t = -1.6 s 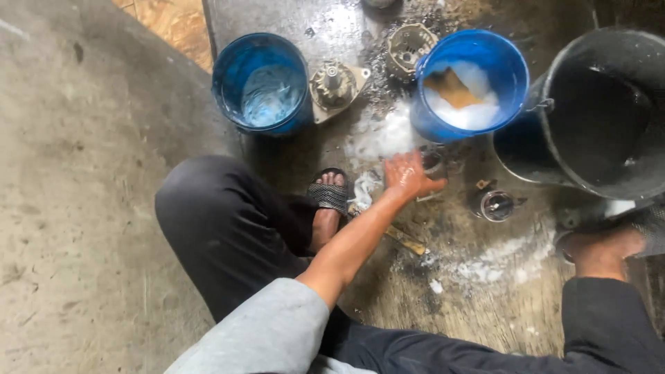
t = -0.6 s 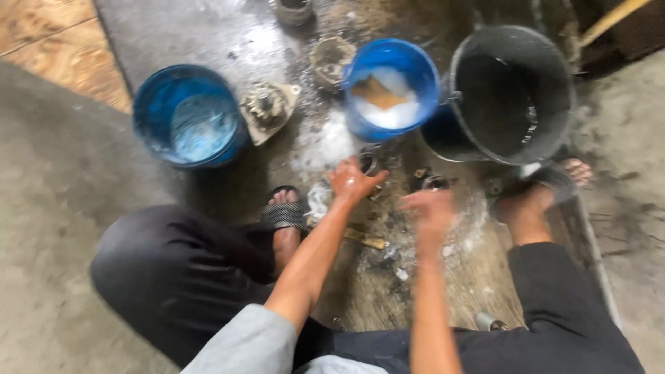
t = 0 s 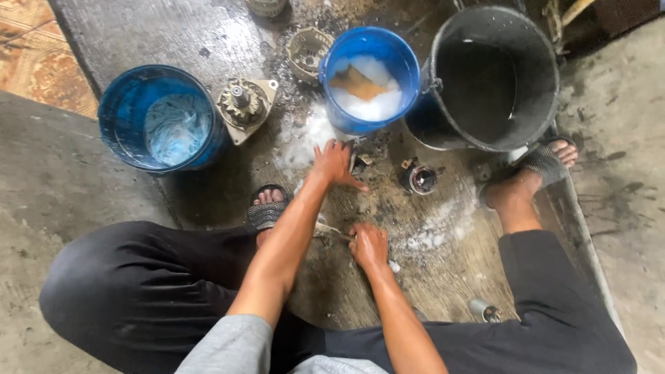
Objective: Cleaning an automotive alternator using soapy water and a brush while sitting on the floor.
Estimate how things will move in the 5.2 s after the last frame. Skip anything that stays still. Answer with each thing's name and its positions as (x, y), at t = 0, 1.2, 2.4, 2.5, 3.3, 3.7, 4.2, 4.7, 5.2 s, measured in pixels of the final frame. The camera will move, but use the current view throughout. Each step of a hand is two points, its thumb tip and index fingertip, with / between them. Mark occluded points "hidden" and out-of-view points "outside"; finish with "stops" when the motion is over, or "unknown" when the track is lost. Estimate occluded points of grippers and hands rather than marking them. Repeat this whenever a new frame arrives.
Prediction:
wooden-handled scrub brush: (338, 233) (379, 104) (351, 203) (342, 199) (342, 186) (343, 179) (336, 181) (343, 203) (342, 176)
small metal alternator housing: (354, 163) (332, 172) (329, 187) stops
left hand: (366, 186)/(351, 148) (342, 162)/(337, 151) (325, 203)/(324, 172) (326, 204)/(325, 171) (324, 197)/(327, 173) (326, 201)/(325, 172) (323, 196)/(325, 169) (320, 197)/(325, 174) (320, 201)/(323, 175)
right hand: (352, 245)/(355, 236) (393, 118)/(394, 112) (355, 228)/(362, 213) (350, 217)/(356, 204) (344, 210)/(351, 194) (347, 204)/(354, 190) (340, 201)/(347, 186) (345, 224)/(351, 208) (344, 201)/(351, 194)

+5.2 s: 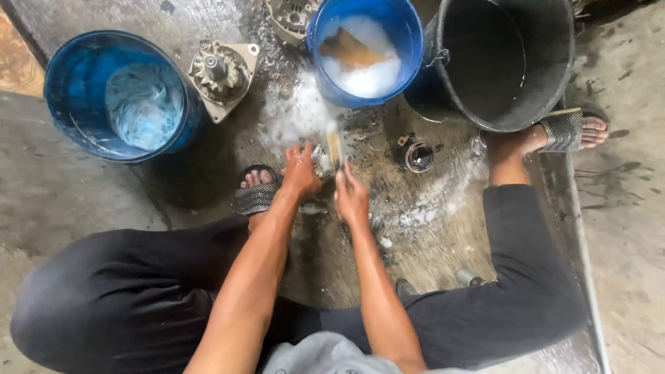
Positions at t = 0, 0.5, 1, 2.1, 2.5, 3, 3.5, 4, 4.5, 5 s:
wooden-handled scrub brush: (336, 155) (347, 181) (348, 160) (341, 145) (340, 140) (352, 166) (340, 157) (327, 147) (344, 187) (344, 42)
right hand: (339, 181)/(345, 170) (354, 196)/(356, 187) (356, 181)/(355, 175) (355, 166)/(355, 161) (355, 157)/(349, 162) (358, 182)/(355, 179) (349, 173)/(351, 163) (337, 168)/(341, 158) (351, 206)/(356, 193) (362, 55)/(363, 50)

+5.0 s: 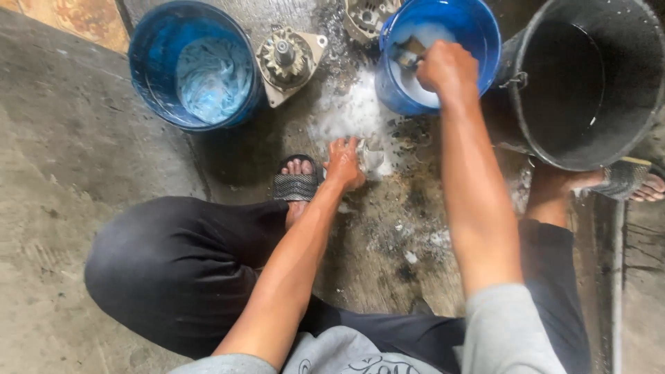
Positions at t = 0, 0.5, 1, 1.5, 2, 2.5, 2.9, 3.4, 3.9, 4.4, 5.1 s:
wooden-handled scrub brush: (414, 56) (425, 138) (378, 177) (381, 159) (389, 152) (380, 185) (381, 183) (438, 166) (430, 66) (419, 174) (378, 148)
left hand: (350, 174)/(359, 141) (355, 172)/(359, 144) (358, 173)/(360, 140) (355, 177)/(354, 139) (353, 169)/(357, 137) (359, 168)/(357, 133) (359, 177)/(361, 134) (362, 174)/(354, 137) (371, 150)/(364, 130) (366, 154)/(365, 138) (364, 152)/(363, 136)
right hand: (429, 72)/(431, 67) (436, 161)/(438, 137) (377, 197)/(381, 184) (382, 182)/(388, 170) (390, 177)/(393, 168) (381, 203)/(385, 190) (383, 198)/(389, 182) (433, 194)/(443, 177) (447, 97)/(452, 90) (424, 194)/(426, 184) (379, 169)/(385, 158)

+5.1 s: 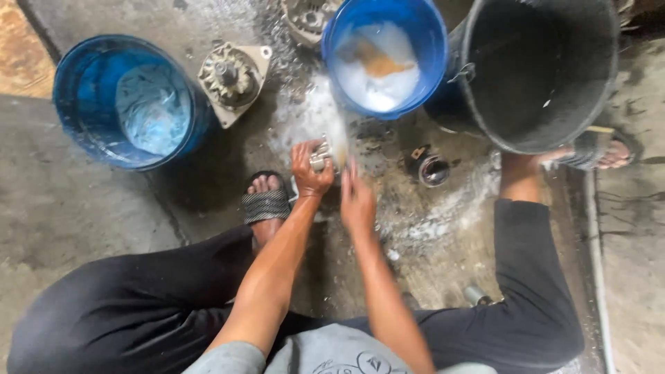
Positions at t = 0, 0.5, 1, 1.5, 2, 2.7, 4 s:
wooden-handled scrub brush: (342, 156) (350, 187) (350, 153) (354, 149) (347, 189) (347, 162) (359, 180)
right hand: (346, 178)/(352, 165) (348, 191)/(356, 177) (352, 174)/(357, 161) (353, 169)/(359, 158) (347, 202)/(354, 188) (349, 181)/(355, 166) (360, 193)/(367, 177)

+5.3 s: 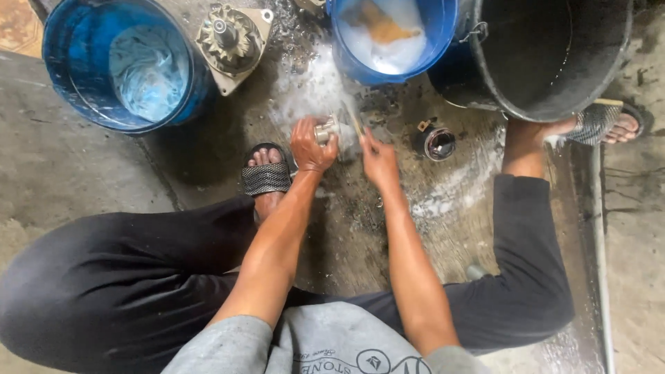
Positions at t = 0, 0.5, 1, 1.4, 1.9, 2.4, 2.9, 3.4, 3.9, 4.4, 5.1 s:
wooden-handled scrub brush: (356, 123) (357, 115) (348, 153) (346, 157) (351, 152) (352, 127) (350, 115) (415, 99) (370, 25) (367, 159) (340, 132)
small metal alternator housing: (325, 132) (326, 124) (317, 117) (317, 117) (321, 121) (320, 128) (329, 131) (322, 123) (319, 118) (317, 119) (312, 120)
left hand: (332, 132)/(326, 122) (331, 130)/(326, 118) (327, 117)/(318, 115) (328, 117)/(316, 113) (330, 122)/(318, 114) (327, 121)/(318, 116) (335, 133)/(327, 120) (333, 114)/(319, 111) (327, 105)/(313, 109) (323, 109)/(308, 104) (318, 104)/(305, 104)
right hand: (364, 141)/(366, 132) (361, 138)/(362, 130) (349, 166)/(357, 151) (348, 169)/(351, 156) (351, 166)/(358, 150) (352, 142)/(358, 129) (351, 129)/(357, 119) (417, 137)/(428, 117) (376, 51)/(384, 45) (371, 177)/(375, 163) (340, 152)/(346, 137)

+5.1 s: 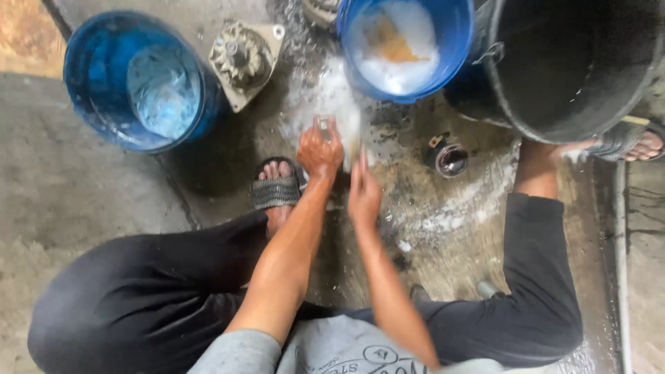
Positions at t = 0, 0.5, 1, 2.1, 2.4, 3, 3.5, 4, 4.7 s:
wooden-handled scrub brush: (354, 148) (362, 177) (364, 130) (363, 155) (358, 181) (372, 136) (358, 175) (354, 142) (362, 165)
small metal alternator housing: (326, 134) (328, 132) (328, 131) (328, 128) (327, 127) (328, 123) (325, 120) (322, 119) (322, 116)
left hand: (332, 119)/(320, 118) (332, 116)/(319, 117) (333, 118)/(319, 117) (332, 115)/(320, 115) (332, 116)/(319, 116) (331, 113)/(317, 113) (330, 112)/(319, 115) (327, 102)/(322, 121) (322, 98)/(321, 120)
right hand: (355, 168)/(361, 152) (362, 187)/(369, 172) (364, 157)/(371, 141) (362, 179)/(369, 163) (360, 195)/(367, 177) (370, 163)/(372, 154) (359, 194)/(367, 178) (355, 164)/(364, 146) (362, 178)/(371, 159)

